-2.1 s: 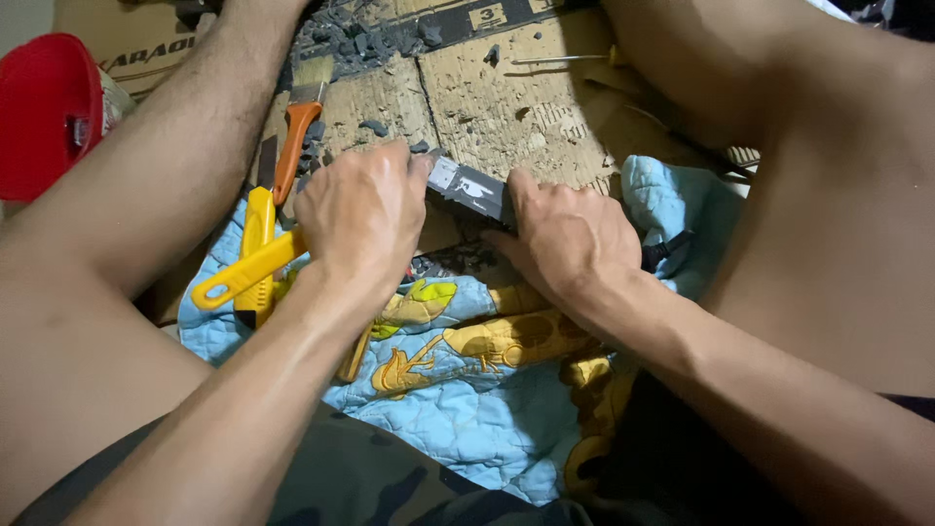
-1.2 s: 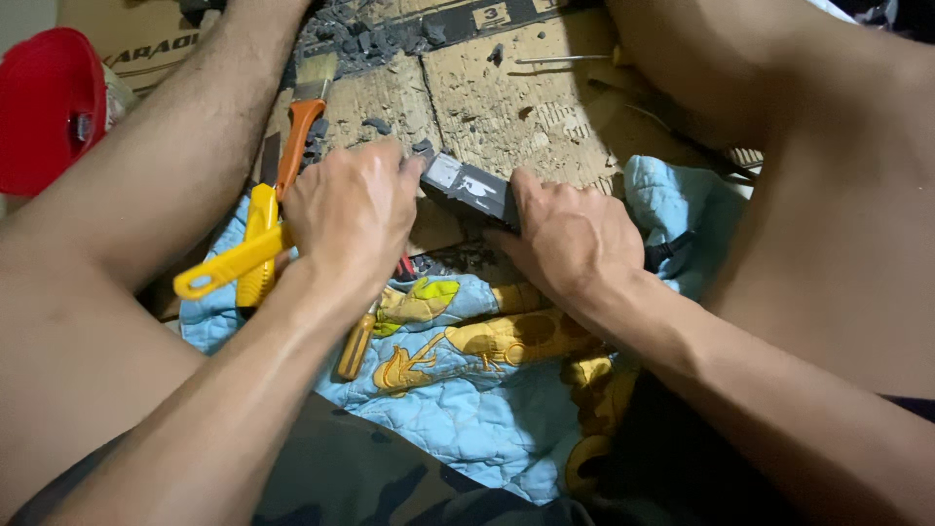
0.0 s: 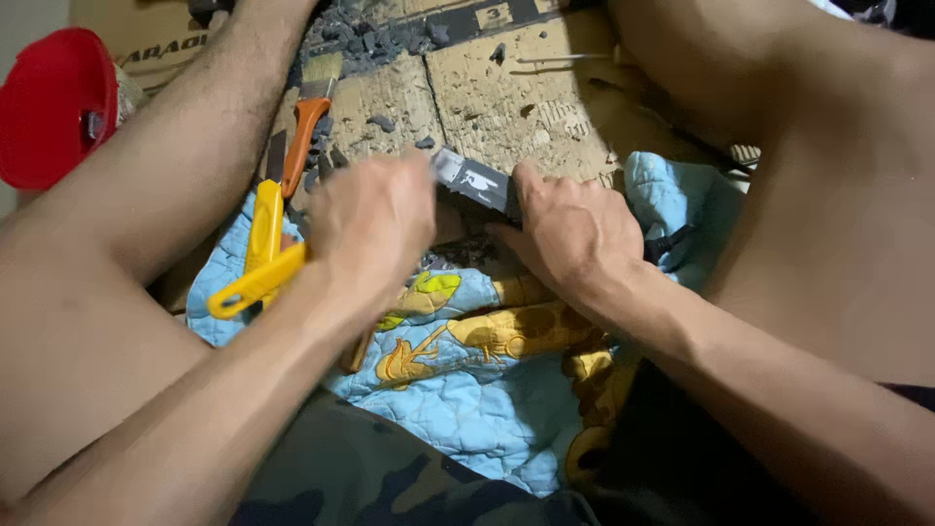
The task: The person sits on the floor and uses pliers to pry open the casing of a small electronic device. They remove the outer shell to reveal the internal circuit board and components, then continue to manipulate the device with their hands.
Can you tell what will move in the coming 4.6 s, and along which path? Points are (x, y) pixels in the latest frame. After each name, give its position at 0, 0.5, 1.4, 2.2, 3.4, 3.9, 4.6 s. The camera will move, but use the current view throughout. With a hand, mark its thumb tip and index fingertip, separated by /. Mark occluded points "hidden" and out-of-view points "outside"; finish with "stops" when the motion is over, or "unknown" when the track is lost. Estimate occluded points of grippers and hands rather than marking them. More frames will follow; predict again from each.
dark grey rectangular electronic module: (492, 193) (490, 193) (481, 161) (483, 167) stops
yellow-handled small saw: (307, 253) (292, 236) (184, 174) (279, 202) (281, 233) stops
left hand: (416, 179)/(410, 218) (409, 186)/(403, 199) (354, 159)/(354, 162) (405, 152)/(399, 169) (419, 177)/(411, 196) (428, 181)/(432, 193) (420, 171)/(414, 197)
right hand: (494, 236)/(532, 202) (499, 218)/(533, 202) (492, 204)/(522, 155) (510, 209)/(546, 183) (505, 211)/(545, 181) (489, 197)/(519, 166) (515, 211)/(556, 190)

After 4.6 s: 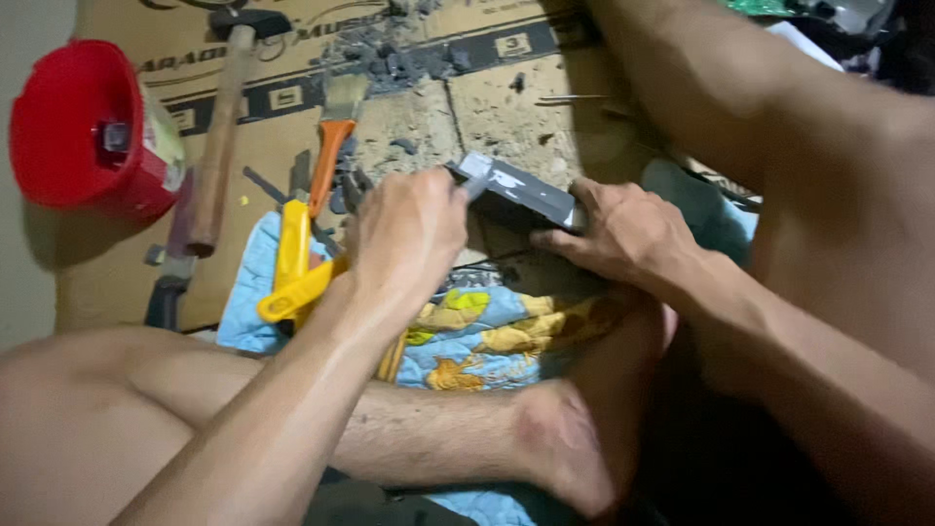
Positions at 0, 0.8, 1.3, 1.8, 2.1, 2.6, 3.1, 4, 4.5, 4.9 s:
dark grey rectangular electronic module: (519, 197) (521, 200) (519, 201) (516, 207) (521, 192) (519, 167) (489, 192) (494, 191) (490, 184) (492, 181)
yellow-handled small saw: (345, 267) (367, 282) (366, 283) (355, 286) (284, 314) (315, 355) (322, 345) stops
amber-handled screwdriver: (394, 351) (394, 351) (394, 351) (394, 351) (394, 351) (394, 351) (401, 293) (481, 270) (489, 267) (489, 265)
left hand: (466, 205)/(453, 226) (478, 207)/(467, 224) (478, 210)/(466, 223) (468, 218)/(458, 235) (394, 251)/(383, 267) (379, 292)/(357, 294) (415, 302)/(394, 314) (489, 269)/(488, 251) (501, 270)/(498, 244) (496, 223)/(514, 205)
right hand: (544, 239)/(579, 219) (562, 252)/(584, 217) (559, 255)/(582, 216) (559, 256)/(583, 219) (551, 237)/(590, 220) (540, 197)/(578, 192) (517, 222)/(534, 225) (497, 258)/(521, 206) (495, 259)/(528, 192) (493, 260)/(518, 212)

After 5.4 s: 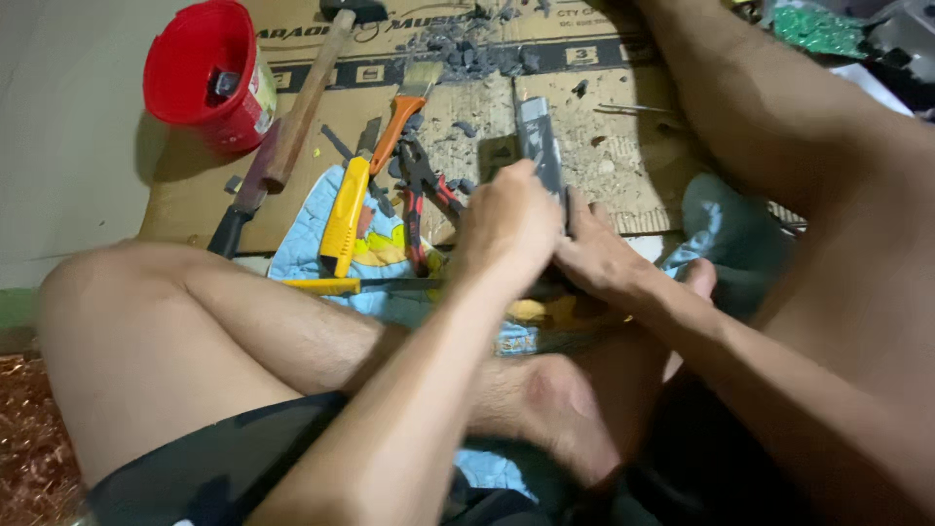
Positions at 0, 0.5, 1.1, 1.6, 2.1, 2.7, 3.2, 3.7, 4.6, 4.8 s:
amber-handled screwdriver: (523, 224) (523, 220) (515, 185) (521, 200) (521, 218) (511, 197) (513, 183) (521, 179) stops
left hand: (543, 202)/(540, 186) (523, 220)/(536, 214) (516, 188)/(527, 184) (532, 198)/(545, 200) (524, 219)/(539, 215) (509, 202)/(527, 201) (512, 187)/(528, 188) (526, 189)/(539, 184) (536, 216)/(527, 192) (508, 177)/(523, 176)
right hand: (539, 237)/(566, 191) (535, 224)/(559, 199) (542, 223)/(561, 198) (538, 222)/(554, 202) (533, 218)/(559, 195) (528, 228)/(553, 203) (532, 221)/(559, 192) (544, 216)/(560, 184) (536, 214)/(551, 189) (535, 216)/(560, 190)

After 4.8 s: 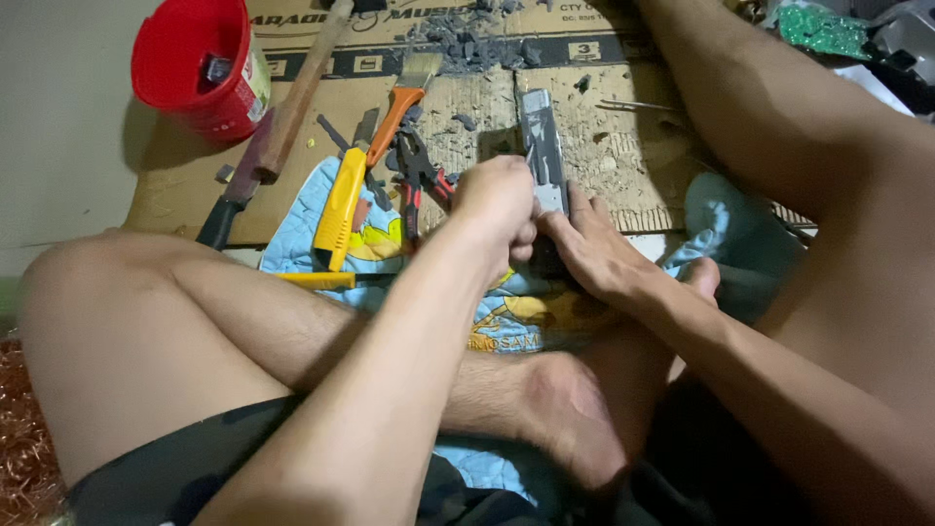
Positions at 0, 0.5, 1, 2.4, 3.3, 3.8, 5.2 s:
dark grey rectangular electronic module: (544, 155) (546, 155) (543, 158) (538, 154) (545, 165) (545, 162) (516, 181)
amber-handled screwdriver: (523, 169) (521, 171) (518, 173) (522, 178) (521, 146) (523, 180) (508, 188)
left hand: (511, 170)/(526, 170) (496, 180)/(499, 177) (516, 173)/(530, 166) (536, 201)/(539, 211) (517, 149)/(526, 151) (529, 165)/(538, 170) (514, 201)/(517, 212)
right hand: (537, 211)/(562, 185) (533, 213)/(563, 182) (536, 213)/(566, 182) (532, 228)/(551, 205) (531, 228)/(545, 192) (533, 239)/(568, 224) (551, 213)/(562, 200)

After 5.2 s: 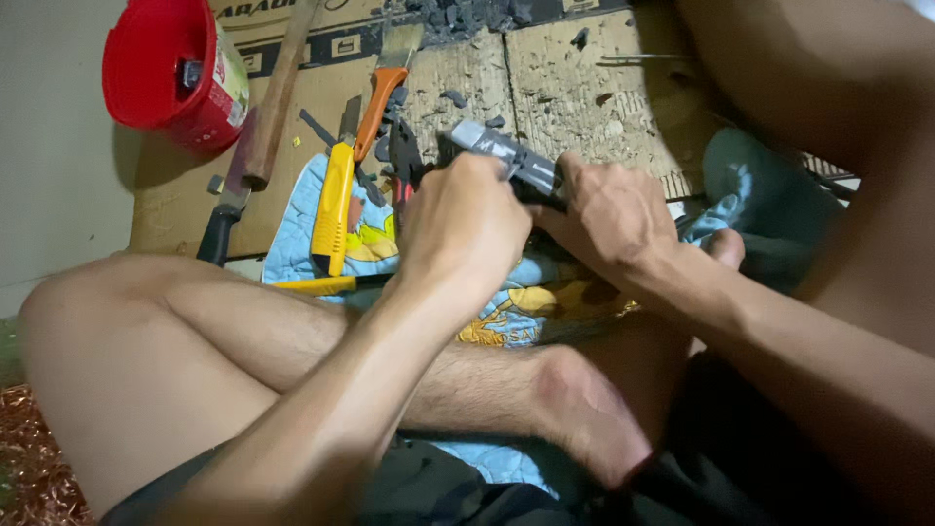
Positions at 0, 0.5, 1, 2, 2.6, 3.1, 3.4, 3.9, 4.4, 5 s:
dark grey rectangular electronic module: (511, 161) (533, 181) (507, 173) (522, 164) (557, 171) (563, 141) (521, 134) (546, 138) (547, 137) (553, 132)
amber-handled screwdriver: (498, 177) (509, 159) (485, 193) (497, 182) (502, 172) (493, 153) (511, 155) (514, 161) (517, 147) (539, 167)
left hand: (505, 192)/(513, 200) (516, 164)/(516, 174) (468, 201)/(487, 191) (484, 189)/(507, 201) (491, 174)/(502, 172) (492, 157)/(502, 151) (515, 161)/(524, 165) (508, 176)/(519, 158) (516, 173)/(529, 173) (533, 179)/(543, 166)
right hand: (551, 192)/(564, 176) (531, 230)/(563, 194) (518, 215)/(567, 197) (524, 202)/(580, 189) (535, 177)/(561, 206) (578, 121)/(564, 167) (533, 179)/(567, 195) (550, 187)/(610, 169) (593, 180)/(594, 175) (589, 174)/(600, 164)

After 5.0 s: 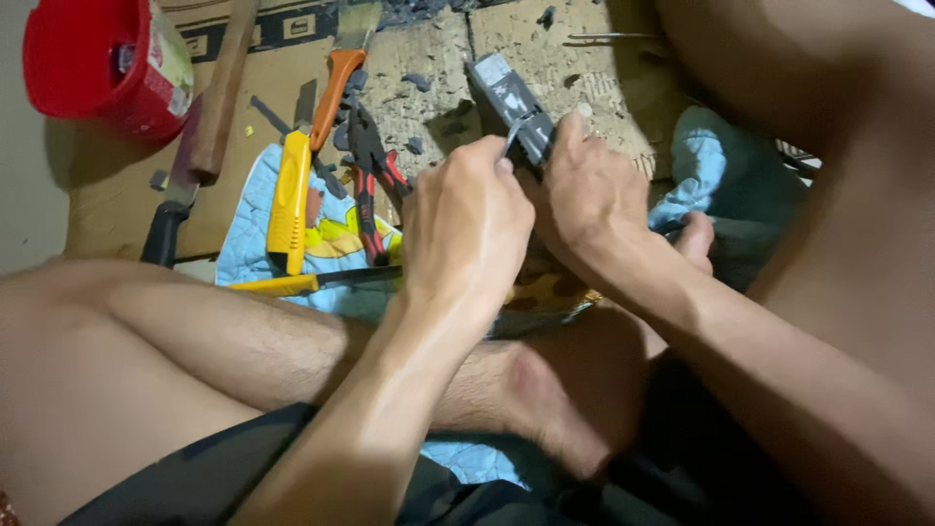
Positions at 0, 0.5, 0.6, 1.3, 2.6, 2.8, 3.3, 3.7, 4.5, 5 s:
dark grey rectangular electronic module: (519, 117) (515, 120) (509, 122) (505, 119) (490, 132) (488, 131) (487, 126) stops
amber-handled screwdriver: (501, 153) (487, 146) (482, 147) hidden (450, 146) (450, 145) hidden hidden (459, 149) (436, 119)
left hand: (494, 167)/(506, 152) (497, 163)/(486, 141) (486, 160)/(497, 158) (479, 158)/(489, 147) (449, 149)/(477, 159) (450, 151)/(480, 167) (453, 158)/(457, 167) (449, 163)/(448, 164) (458, 148)/(475, 153) (487, 105)/(475, 123)
right hand: (557, 161)/(569, 150) (495, 181)/(548, 160) (490, 190)/(548, 158) (509, 183)/(549, 166) (475, 199)/(537, 161) (471, 196)/(534, 164) (493, 185)/(532, 168) (494, 177)/(536, 161) (480, 175)/(539, 158) (476, 191)/(532, 162)

